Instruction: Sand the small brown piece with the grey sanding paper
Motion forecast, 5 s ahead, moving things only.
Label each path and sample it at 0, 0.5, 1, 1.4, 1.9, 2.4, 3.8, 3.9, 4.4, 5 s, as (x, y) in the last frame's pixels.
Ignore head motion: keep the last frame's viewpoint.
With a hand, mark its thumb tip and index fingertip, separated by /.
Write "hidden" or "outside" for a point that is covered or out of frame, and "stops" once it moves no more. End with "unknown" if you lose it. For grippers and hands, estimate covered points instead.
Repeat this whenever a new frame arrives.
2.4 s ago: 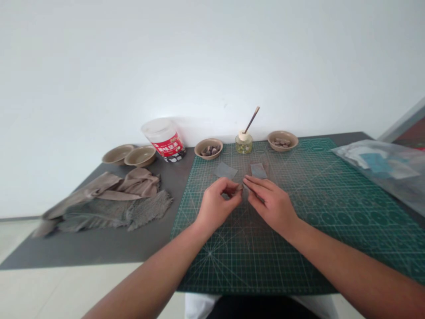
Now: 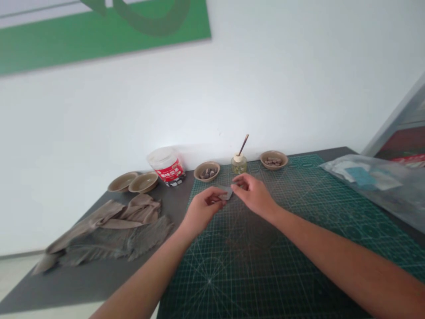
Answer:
small brown piece: (224, 197) (226, 185) (220, 184) (219, 183) (220, 182) (227, 186) (230, 190) stops
bunch of thin wooden sticks: (244, 145) (244, 144) (239, 142) (241, 143) (247, 135) (257, 173) (257, 177) (257, 177) (257, 177) (268, 154)
left hand: (226, 204)/(227, 196) (228, 187)/(226, 185) (224, 187)/(221, 181) (224, 185)/(220, 182) (224, 187)/(222, 180) (230, 192)/(227, 185) (234, 196)/(230, 188) stops
right hand: (233, 186)/(234, 182) (233, 150)/(241, 144) (235, 141)/(237, 143) (237, 141)/(239, 142) (247, 126)/(248, 129) (268, 163)/(267, 165) (268, 167)/(267, 169) (267, 168)/(267, 170) (267, 168)/(266, 170) (276, 147)/(274, 151)

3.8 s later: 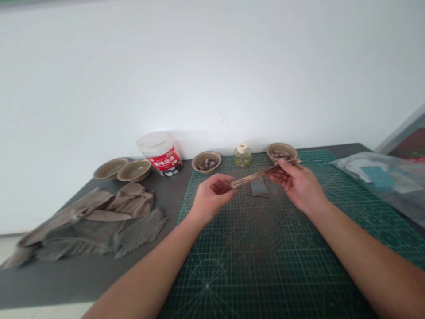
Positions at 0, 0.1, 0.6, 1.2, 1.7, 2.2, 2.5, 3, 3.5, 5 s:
bunch of thin wooden sticks: (266, 172) (266, 172) (266, 172) (282, 145) (264, 130) (256, 125) (251, 123) (245, 133) (249, 132) (249, 132)
right hand: (280, 161)/(278, 164) (279, 162)/(277, 164) (279, 162)/(277, 165) (294, 138)/(289, 142) (265, 123)/(266, 127) (256, 115)/(257, 121) (248, 113)/(251, 119) (241, 130)/(246, 133) (234, 181)/(242, 168) (272, 150)/(275, 149)

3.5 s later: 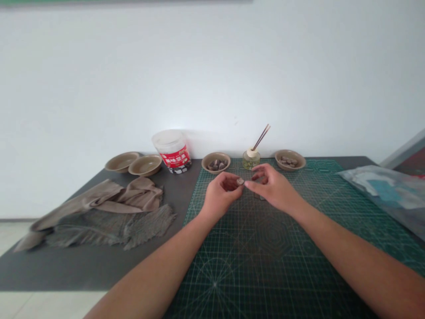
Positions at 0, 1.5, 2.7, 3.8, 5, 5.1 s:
left hand: (244, 189)/(239, 182) (243, 190)/(240, 184) (245, 192)/(244, 186) (240, 200)/(241, 202) (243, 188)/(242, 182) (242, 187)/(241, 180)
right hand: (246, 183)/(253, 172) (280, 157)/(283, 156) (278, 159)/(281, 158) (208, 167)/(210, 157) (277, 194)/(276, 184) (274, 193)/(273, 185)

